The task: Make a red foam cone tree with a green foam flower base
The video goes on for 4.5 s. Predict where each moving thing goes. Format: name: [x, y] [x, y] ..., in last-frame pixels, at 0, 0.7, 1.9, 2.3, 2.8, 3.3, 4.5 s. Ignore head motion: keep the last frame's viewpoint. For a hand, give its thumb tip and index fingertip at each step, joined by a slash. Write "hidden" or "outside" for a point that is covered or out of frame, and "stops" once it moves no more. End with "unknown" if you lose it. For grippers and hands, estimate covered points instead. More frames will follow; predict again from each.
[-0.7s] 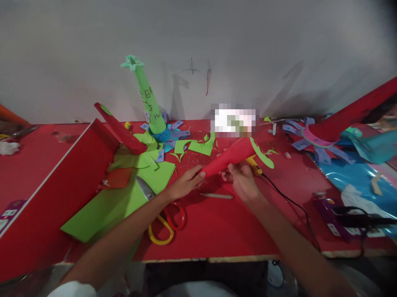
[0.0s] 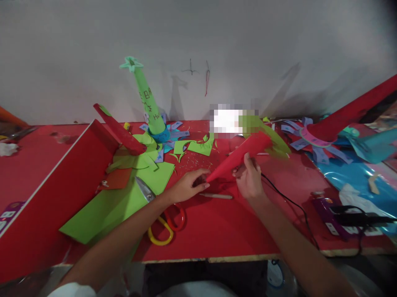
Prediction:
red foam cone with green flower base: [244, 153] [245, 154] [187, 133] [189, 132] [193, 128] stops
left hand: [210, 185]/[211, 175] [204, 178]/[208, 179] [168, 133]/[169, 131] [189, 121]/[195, 100] [188, 132]/[183, 120] [194, 161]/[198, 160] [203, 171]/[205, 167]
right hand: [245, 152]/[244, 158] [243, 154]/[244, 156] [214, 170]/[212, 174] [213, 170]/[212, 175] [221, 161]/[217, 162] [208, 137]/[204, 137] [203, 169]/[204, 167]

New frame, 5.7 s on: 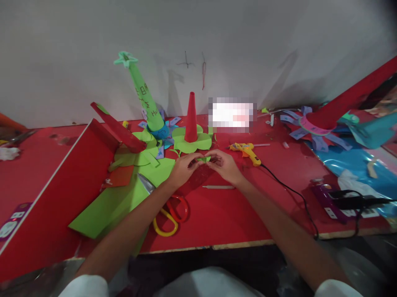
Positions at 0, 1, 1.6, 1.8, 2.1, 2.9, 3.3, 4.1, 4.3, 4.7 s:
left hand: [202, 162]/[204, 158] [197, 160]/[202, 151] [202, 160]/[201, 151] [201, 160]/[200, 157] [200, 162]/[200, 161] [202, 160]/[203, 160] [201, 164]/[203, 164] [203, 165]/[200, 170] stops

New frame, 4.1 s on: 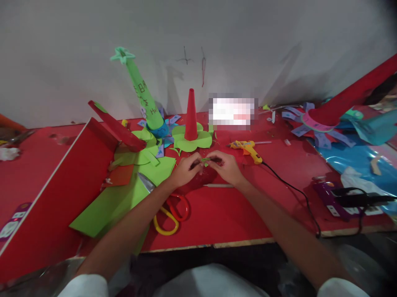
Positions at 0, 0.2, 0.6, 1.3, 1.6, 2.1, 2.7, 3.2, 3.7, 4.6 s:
small green foam piece: [205, 162] [205, 161] [205, 162] [204, 160] [190, 151] [167, 122] [62, 35] [193, 107] [206, 119] [209, 123]
scissors with yellow and red handles: [163, 204] [163, 204] [163, 204] [163, 204] [163, 204] [160, 201] [183, 162] [217, 162] stops
left hand: [204, 164]/[201, 168] [204, 162]/[201, 165] [203, 160]/[200, 165] [205, 162]/[200, 166] [196, 151]/[190, 158] [174, 125]/[167, 133] [97, 65]/[75, 69] [197, 106]/[187, 125] [209, 121]/[199, 135] [212, 127]/[204, 138]
right hand: [205, 161]/[204, 160] [205, 161]/[205, 162] [206, 159]/[206, 162] [206, 159]/[208, 163] [209, 159]/[209, 164] [163, 213]/[157, 199] [187, 181]/[192, 167] [215, 175]/[206, 178] [212, 173]/[206, 175] [211, 169]/[209, 172]

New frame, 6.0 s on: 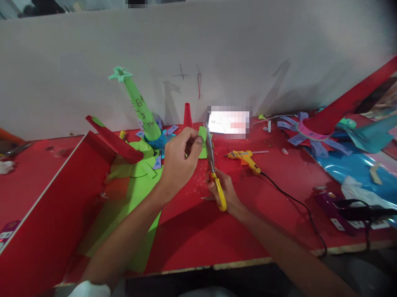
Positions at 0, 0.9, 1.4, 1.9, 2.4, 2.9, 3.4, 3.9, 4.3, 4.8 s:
left hand: [200, 139]/[198, 148] [197, 134]/[194, 142] [194, 129]/[194, 135] [192, 130]/[194, 134] [197, 134]/[194, 139] [200, 143]/[201, 144] [201, 134]/[197, 142] [201, 136]/[196, 136] [202, 136]/[196, 145] [197, 134]/[191, 146]

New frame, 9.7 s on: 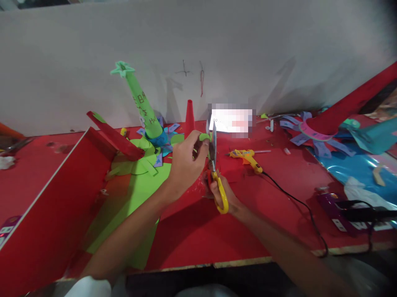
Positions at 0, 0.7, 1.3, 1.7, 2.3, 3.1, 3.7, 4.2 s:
left hand: [207, 141]/[202, 151] [206, 141]/[199, 150] [205, 141]/[199, 151] [206, 141]/[198, 151] [204, 136]/[198, 149] [203, 135]/[206, 136] [206, 139]/[203, 147] [206, 139]/[203, 147]

